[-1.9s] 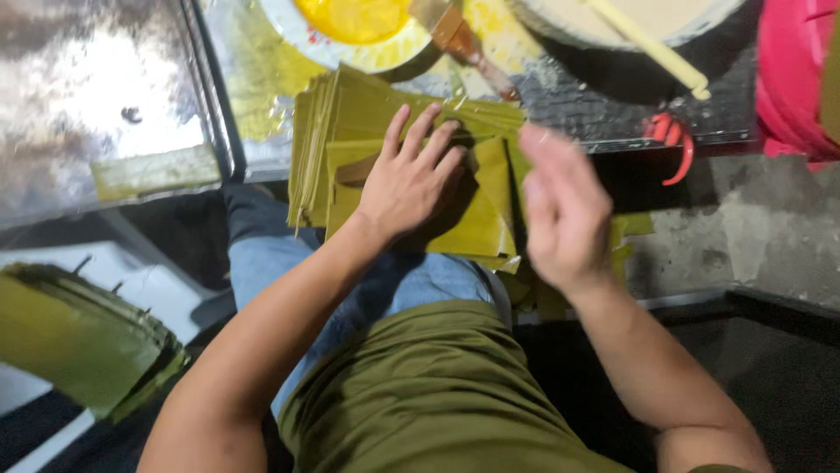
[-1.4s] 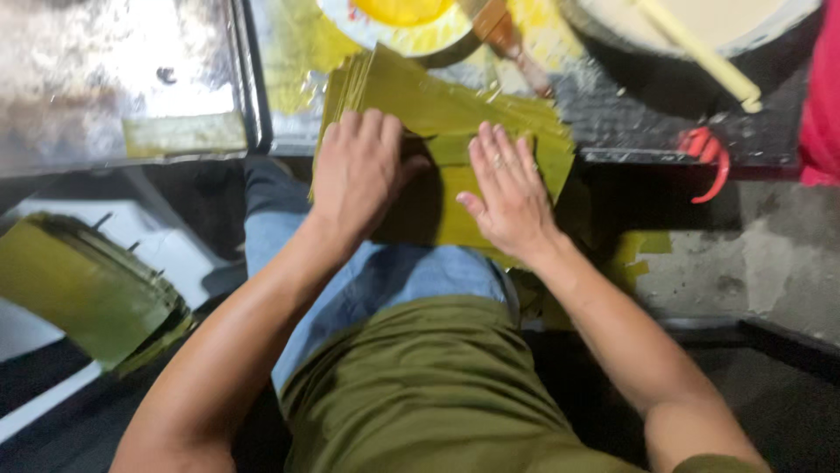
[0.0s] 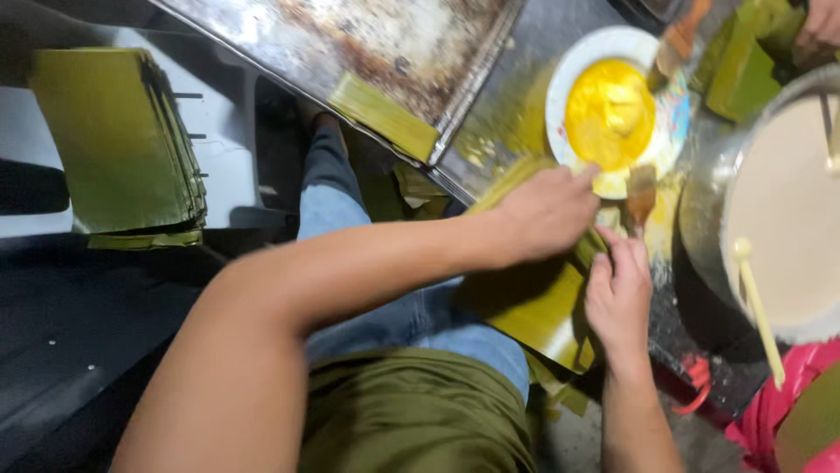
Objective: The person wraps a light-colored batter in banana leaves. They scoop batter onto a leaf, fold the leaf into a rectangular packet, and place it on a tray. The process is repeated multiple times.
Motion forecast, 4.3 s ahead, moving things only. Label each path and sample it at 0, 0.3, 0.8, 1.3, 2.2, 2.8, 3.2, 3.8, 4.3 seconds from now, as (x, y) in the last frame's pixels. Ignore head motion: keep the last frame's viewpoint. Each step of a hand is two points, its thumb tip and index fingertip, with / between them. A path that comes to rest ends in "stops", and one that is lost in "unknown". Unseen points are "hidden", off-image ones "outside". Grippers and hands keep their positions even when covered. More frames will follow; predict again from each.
banana leaf wrapper: (585, 234) (449, 102) (410, 90) stops
banana leaf wrapper: (528, 302) (528, 302) (528, 302) (529, 245) (560, 281) (571, 283) (566, 298) (577, 294) (579, 300)
wooden-handled pastry brush: (640, 204) (640, 204) (640, 204) (644, 198) (609, 300) (689, 241) (699, 232) stops
pale yellow plastic ladle: (759, 310) (759, 310) (759, 310) (759, 310) (759, 310) (759, 310) (779, 298) (781, 312) (809, 304)
left hand: (582, 215)/(577, 207) (418, 44)/(430, 21) (391, 56)/(387, 27) (448, 235)/(442, 210) (557, 224)/(553, 211) (577, 228)/(568, 218) (596, 255)/(595, 230) (603, 238)/(607, 228) (609, 254)/(625, 244)
right hand: (603, 253)/(603, 221) (470, 105)/(471, 83) (444, 79)/(448, 53) (647, 225)/(666, 217) (637, 336)/(642, 319) (675, 266)/(688, 253) (780, 345)/(820, 326) (801, 333)/(800, 328) (801, 336)/(795, 331)

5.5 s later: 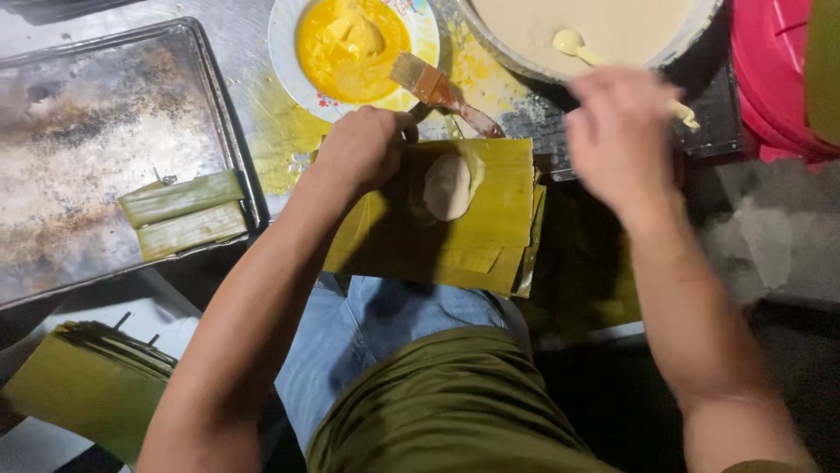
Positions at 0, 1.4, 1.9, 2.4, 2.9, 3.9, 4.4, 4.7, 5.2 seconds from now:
banana leaf wrapper: (440, 213) (435, 211) (428, 206) (426, 200) (424, 196) (457, 179) (220, 175) (217, 180) (168, 172)
wooden-handled pastry brush: (441, 92) (441, 92) (441, 92) (441, 92) (441, 92) (441, 92) (441, 92) (441, 92) (413, 104)
left hand: (393, 146)/(410, 139) (467, 240)/(485, 205) (466, 239)/(476, 207) (402, 217)/(380, 189) (381, 181)/(368, 180) (413, 206)/(401, 204) (94, 179)/(95, 159) (163, 195)/(133, 161) (195, 196)/(137, 153)
right hand: (577, 118)/(576, 89) (489, 205)/(496, 190) (482, 197)/(468, 193) (462, 242)/(459, 196) (459, 243)/(458, 196) (449, 207)/(435, 186) (185, 170)/(178, 158) (169, 167)/(155, 155) (399, 140)/(406, 113)

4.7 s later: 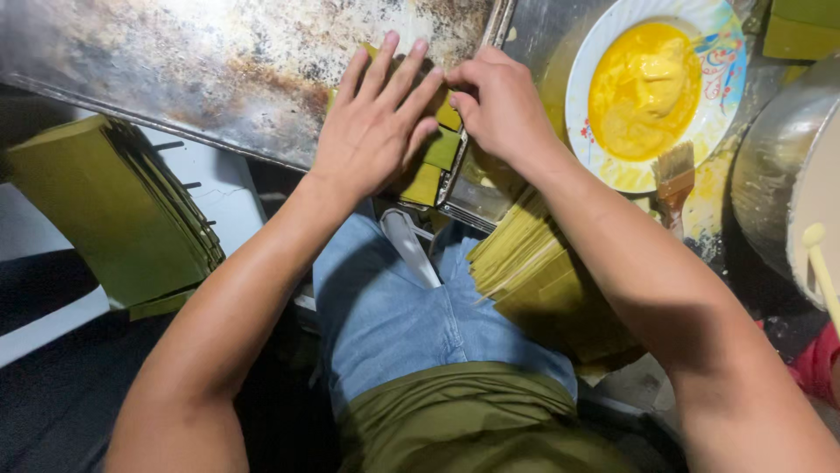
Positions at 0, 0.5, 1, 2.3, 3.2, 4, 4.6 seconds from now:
banana leaf wrapper: (409, 95) (376, 55) stops
banana leaf wrapper: (567, 305) (567, 305) (640, 321) (656, 333) (647, 294) (633, 306) (621, 280)
wooden-handled pastry brush: (675, 191) (661, 168) (680, 159) (722, 222) stops
pale yellow plastic ladle: (828, 289) (828, 289) (828, 289) (826, 276) (717, 332) outside outside
left hand: (428, 122)/(429, 69) (526, 186)/(511, 109) (600, 289)/(622, 239) (633, 311)/(638, 300) (636, 247)/(611, 248) (663, 248)/(667, 244) (603, 316)/(627, 290)
right hand: (454, 97)/(450, 76) (662, 213)/(689, 197) (704, 212)/(713, 200) (813, 303)/(832, 294) (703, 342)/(720, 337) (710, 304)/(728, 285) (648, 320)/(655, 308)

